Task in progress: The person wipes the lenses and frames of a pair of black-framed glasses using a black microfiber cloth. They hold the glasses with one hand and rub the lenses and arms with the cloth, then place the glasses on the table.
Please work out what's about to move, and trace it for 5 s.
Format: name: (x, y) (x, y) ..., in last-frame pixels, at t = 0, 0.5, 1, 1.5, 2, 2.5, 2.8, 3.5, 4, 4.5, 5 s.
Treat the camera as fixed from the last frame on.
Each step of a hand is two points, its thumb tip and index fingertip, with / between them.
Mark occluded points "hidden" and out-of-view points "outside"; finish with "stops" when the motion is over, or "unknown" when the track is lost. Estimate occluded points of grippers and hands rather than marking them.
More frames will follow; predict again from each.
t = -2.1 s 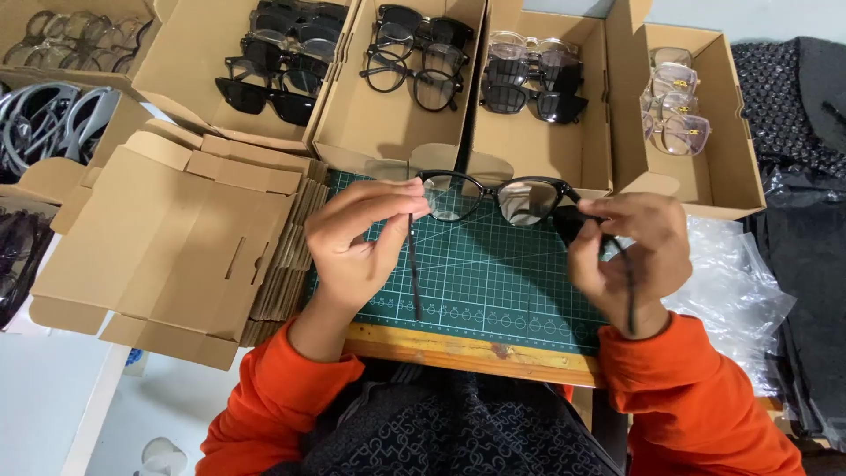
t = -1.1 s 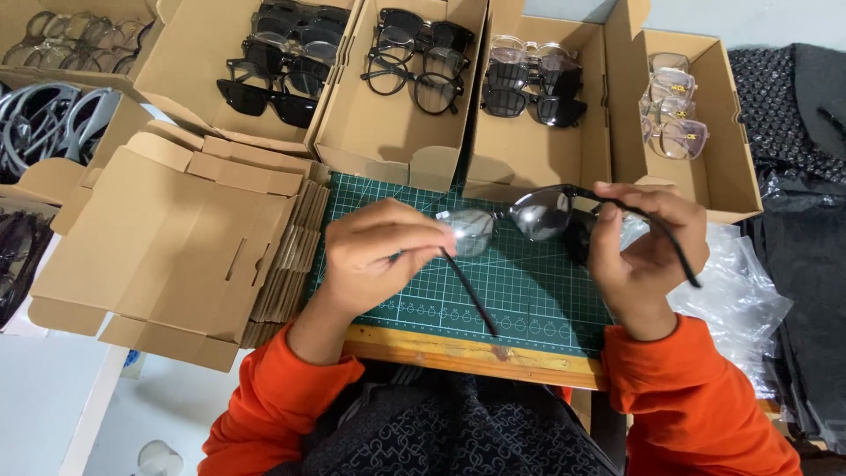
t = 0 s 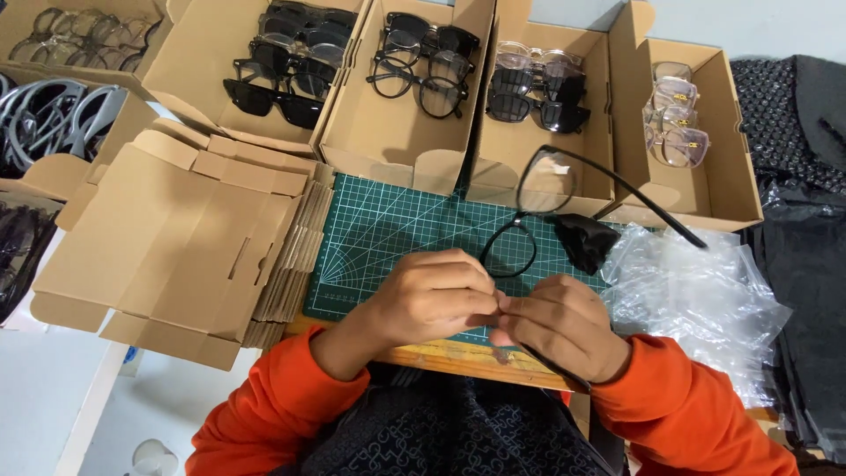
black-framed clear-lens glasses: (520, 216) (457, 231) (489, 217) (492, 229) (490, 254) (488, 284) (486, 263) (491, 272) (500, 272) (515, 273) (513, 296)
left hand: (503, 304)/(509, 313) (423, 239)/(363, 189) (433, 228)/(437, 219) (441, 234)/(441, 221) (439, 232)/(441, 219) (410, 220)/(422, 215) (395, 202)/(417, 196) (416, 224)/(430, 208) (478, 331)/(482, 316) (513, 342)/(513, 332) (464, 250)/(455, 212)
right hand: (493, 328)/(501, 320) (519, 360)/(524, 340) (615, 278)/(588, 271) (623, 246)/(590, 240) (607, 230)/(658, 192) (579, 250)/(555, 202) (545, 216)/(539, 187) (547, 207)/(539, 179) (577, 215)/(561, 199) (503, 341)/(502, 306) (546, 343)/(519, 325)

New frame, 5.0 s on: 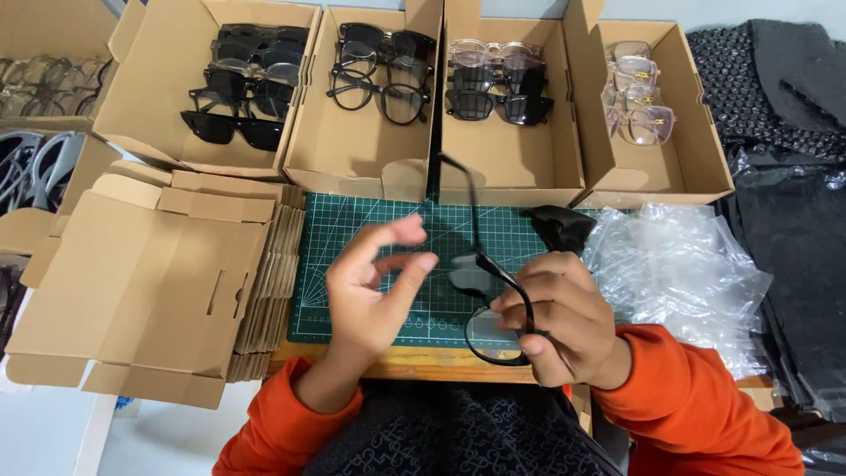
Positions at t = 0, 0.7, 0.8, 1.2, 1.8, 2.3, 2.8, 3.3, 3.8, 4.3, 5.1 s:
black-framed clear-lens glasses: (486, 299) (486, 280) (482, 267) (434, 211) (437, 218) (439, 219) (441, 223) (444, 223) (459, 235) (501, 243) (500, 244)
black microfiber cloth: (559, 226) (559, 226) (559, 226) (559, 234) (539, 229) (577, 229) (575, 238) (563, 226) (512, 227) (537, 231) (535, 225)
left hand: (433, 258)/(420, 221) (415, 253)/(415, 231) (409, 255)/(411, 234) (367, 246)/(366, 233) (365, 249)/(366, 235) (367, 251)/(369, 233) (369, 252)/(372, 236) (370, 256)/(376, 240) (393, 270)/(400, 265) (462, 315)/(474, 319) (463, 327)/(479, 322)
right hand: (522, 343)/(496, 327) (607, 266)/(557, 263) (610, 240)/(558, 242) (566, 223)/(571, 215) (564, 208)/(559, 202) (553, 211)/(564, 217) (598, 175)/(582, 219) (596, 166)/(573, 205) (580, 223)/(542, 214) (554, 198)/(579, 192) (512, 235)/(532, 179)

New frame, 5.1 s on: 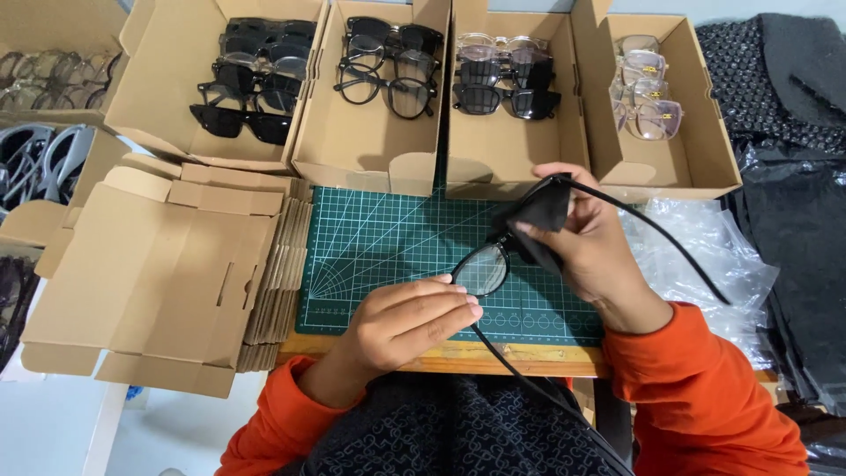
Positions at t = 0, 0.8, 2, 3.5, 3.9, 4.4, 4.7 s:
black microfiber cloth: (539, 219) (544, 221) (541, 215) (547, 216) (545, 215) (541, 216) (556, 208)
left hand: (468, 319)/(484, 314) (471, 308)/(481, 310) (474, 305)/(485, 310) (473, 304)/(482, 305) stops
right hand: (516, 229)/(537, 174) (513, 234)/(524, 171) (515, 229)/(530, 169) (512, 229)/(514, 205) (514, 227)/(517, 200) (507, 232)/(511, 213) (533, 209)/(536, 194)

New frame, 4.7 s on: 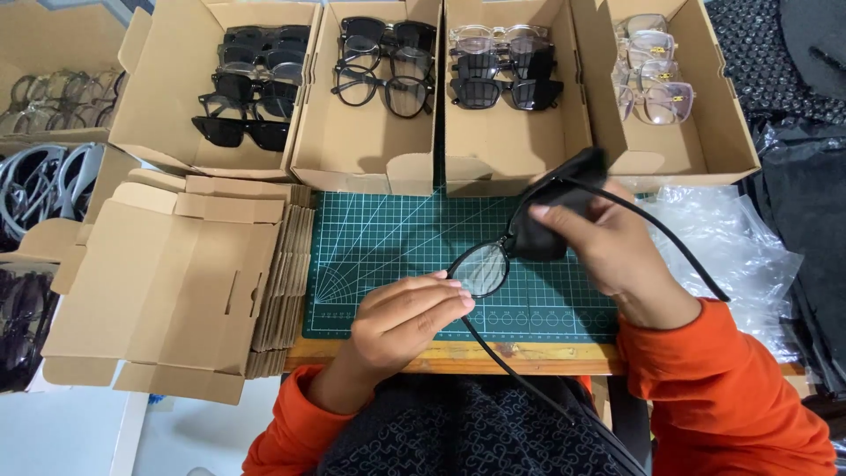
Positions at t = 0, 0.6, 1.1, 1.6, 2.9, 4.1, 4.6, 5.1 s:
right hand: (532, 206)/(534, 191) (520, 217)/(523, 204) (544, 193)/(543, 184) (548, 191)/(543, 177) (525, 222)/(529, 200) (531, 215)/(534, 205) (530, 195)/(527, 207) (539, 205)/(542, 196)

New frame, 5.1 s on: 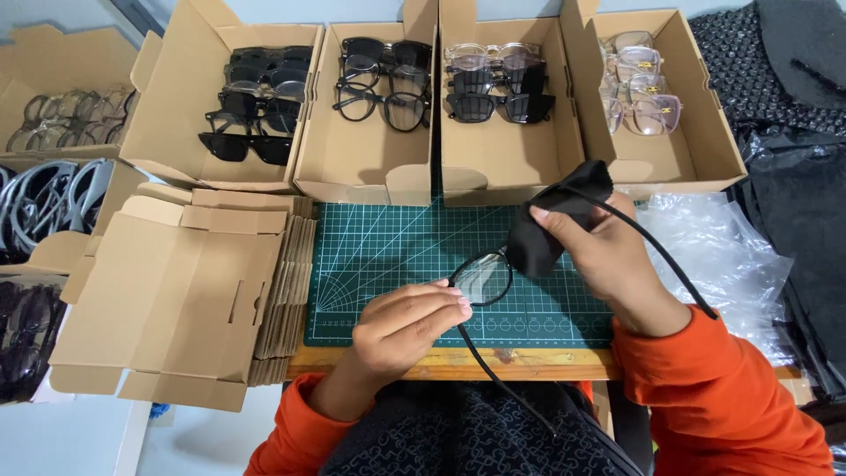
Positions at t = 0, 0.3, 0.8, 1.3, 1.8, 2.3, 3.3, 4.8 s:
black-framed clear-lens glasses: (506, 251) (509, 245) (520, 224) (519, 234) (520, 232) (517, 241) (500, 254) (497, 260)
left hand: (462, 310)/(472, 314) (465, 309)/(478, 313) outside outside outside (491, 357)/(467, 329) (464, 316)/(468, 314) (467, 318)/(468, 317)
right hand: (535, 212)/(537, 204) (515, 215)/(515, 203) (542, 193)/(539, 192) (539, 202)/(534, 194) (540, 200)/(536, 199) (534, 215)/(541, 202) (511, 220)/(521, 201) (527, 211)/(529, 197)

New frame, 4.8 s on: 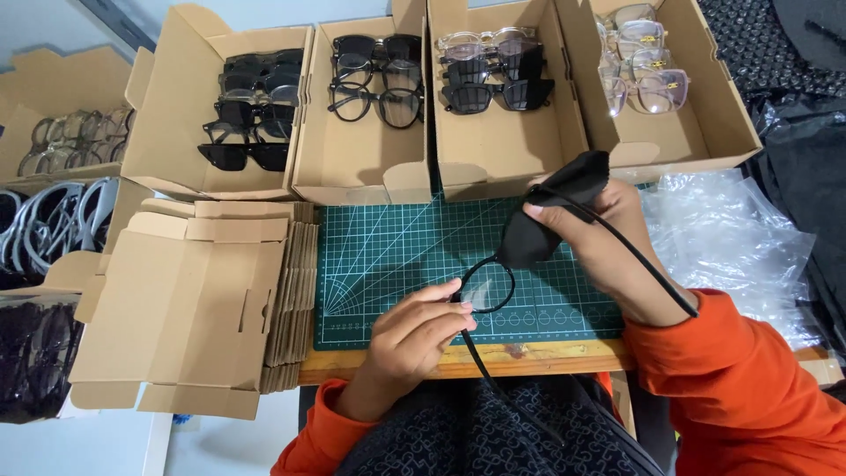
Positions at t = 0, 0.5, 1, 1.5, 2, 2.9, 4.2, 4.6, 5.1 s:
black microfiber cloth: (550, 209) (533, 229) (530, 227) (545, 212) (530, 222) (524, 222) (522, 231) (521, 231) (524, 224)
right hand: (529, 206)/(530, 191) (508, 239)/(506, 228) (503, 239)/(508, 230) (524, 206)/(530, 216) (521, 219)/(496, 193) (514, 229)/(505, 182) (510, 241)/(492, 195) (512, 242)/(491, 192) (514, 225)/(505, 185)

